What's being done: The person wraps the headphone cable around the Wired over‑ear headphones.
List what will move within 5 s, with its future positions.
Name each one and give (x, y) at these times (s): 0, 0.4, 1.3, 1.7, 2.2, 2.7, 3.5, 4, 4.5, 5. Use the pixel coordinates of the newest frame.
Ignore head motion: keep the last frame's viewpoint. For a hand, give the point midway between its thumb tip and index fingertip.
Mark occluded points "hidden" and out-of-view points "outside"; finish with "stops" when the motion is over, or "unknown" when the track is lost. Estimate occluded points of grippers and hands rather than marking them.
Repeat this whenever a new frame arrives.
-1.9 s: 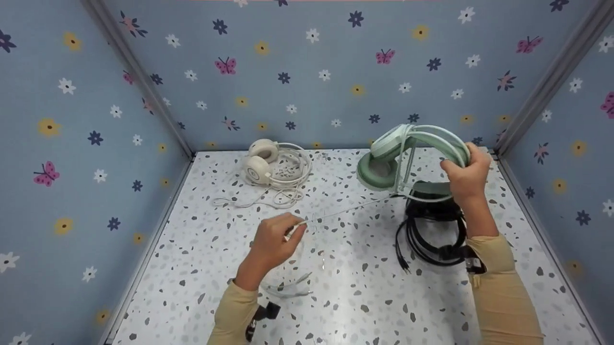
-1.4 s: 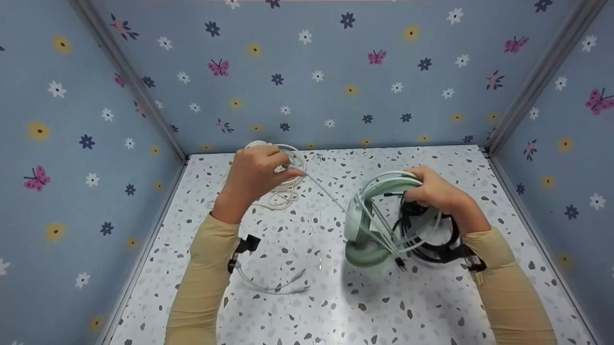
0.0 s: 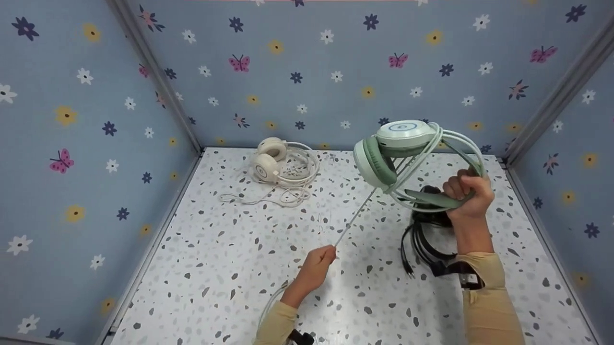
mint green wired headphones: (408, 155) (415, 149) (379, 203) (362, 234) (354, 235) (354, 240) (358, 216) (361, 207) (364, 206) (367, 209)
left hand: (324, 250) (316, 244) (315, 183) (320, 174) (329, 176) (327, 170) (331, 227) (346, 246) (339, 231) (343, 228)
right hand: (458, 177) (458, 171) (407, 184) (398, 206) (381, 207) (380, 209) (402, 217) (403, 215) (393, 224) (391, 232)

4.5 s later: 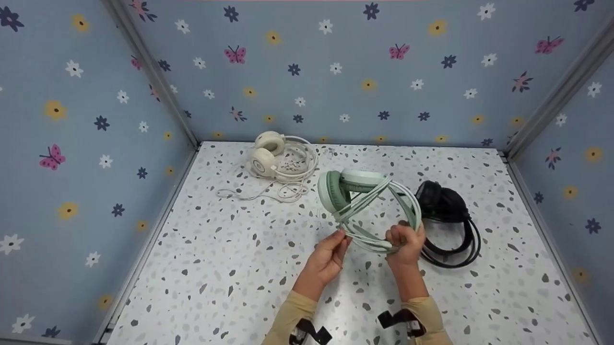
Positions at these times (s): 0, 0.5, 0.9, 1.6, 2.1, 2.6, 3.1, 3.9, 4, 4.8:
mint green wired headphones: (363, 203) (368, 205) (367, 207) (364, 174) (364, 168) stops
left hand: (338, 228) (342, 224) (337, 222) (333, 180) (335, 173) (335, 173) (332, 202) (310, 260) (306, 230) (288, 188)
right hand: (393, 221) (390, 229) (379, 233) (375, 247) (373, 258) (370, 260) (367, 263) (366, 270) (364, 270) (369, 273)

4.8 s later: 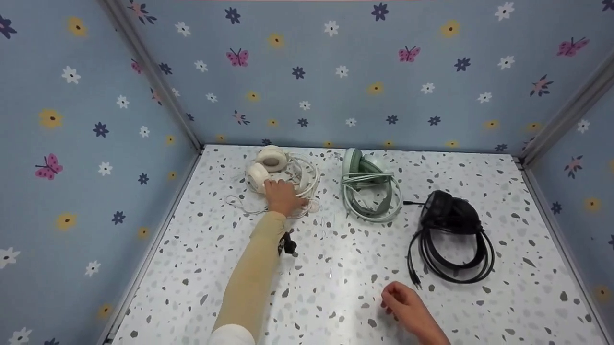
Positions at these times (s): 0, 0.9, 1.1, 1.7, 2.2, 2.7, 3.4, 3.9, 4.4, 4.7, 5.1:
cream white wired headphones: (276, 172) (263, 177) (259, 176) (276, 168) (276, 182) (298, 210) (338, 213) (346, 199) (305, 187) (297, 186) (304, 173)
left hand: (292, 195) (282, 178) (280, 176) (261, 158) (234, 169) (225, 204) (282, 221) (299, 221) (258, 216) (247, 212) (266, 204)
right hand: (374, 289) (373, 296) (371, 298) (380, 304) (376, 300) (370, 251) (374, 234) (360, 227) (341, 278) (349, 288) (334, 263)

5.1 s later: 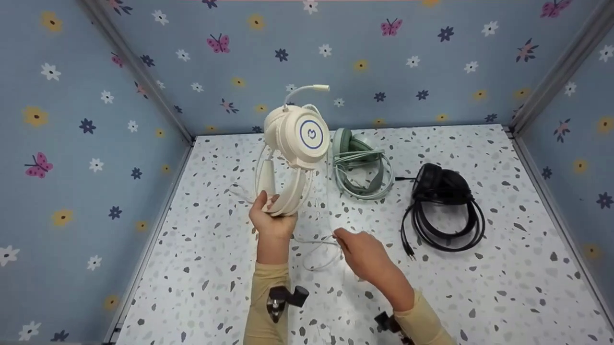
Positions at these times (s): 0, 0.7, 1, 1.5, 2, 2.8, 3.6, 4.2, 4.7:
cream white wired headphones: (292, 153) (270, 149) (238, 142) (260, 163) (298, 219) (328, 187) (275, 151) (250, 154) (287, 212)
left hand: (257, 187) (218, 178) (199, 170) (224, 175) (267, 190) (265, 179) (224, 172) (206, 167) (261, 171)
right hand: (327, 239) (335, 261) (358, 283) (407, 230) (427, 169) (366, 194) (390, 246) (415, 249) unknown

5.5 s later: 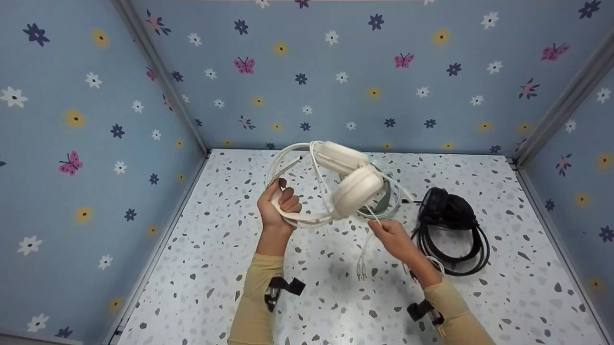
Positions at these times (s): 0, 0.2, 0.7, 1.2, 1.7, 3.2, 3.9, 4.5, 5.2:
cream white wired headphones: (331, 182) (329, 172) (295, 168) (292, 173) (266, 168) (344, 216) (285, 173) (278, 175) (290, 183)
left hand: (274, 179) (273, 177) (251, 179) (249, 178) (224, 173) (289, 199) (237, 187) (231, 188) (252, 178)
right hand: (369, 225) (363, 239) (393, 258) (400, 256) (429, 250) unknown

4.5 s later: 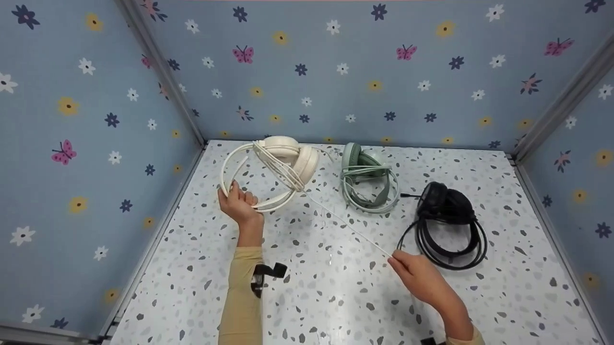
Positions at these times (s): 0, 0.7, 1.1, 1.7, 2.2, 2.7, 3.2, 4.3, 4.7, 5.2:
cream white wired headphones: (276, 168) (289, 176) (311, 201) (337, 261) (343, 198) (345, 198) (345, 205) (332, 238) (332, 242) (313, 220)
left hand: (229, 180) (251, 170) (281, 177) (294, 208) (280, 193) (293, 205) (306, 222) (304, 233) (311, 238) (293, 218)
right hand: (385, 261) (397, 262) (409, 223) (392, 191) (360, 232) (361, 224) (362, 217) (353, 230) (350, 229) (364, 229)

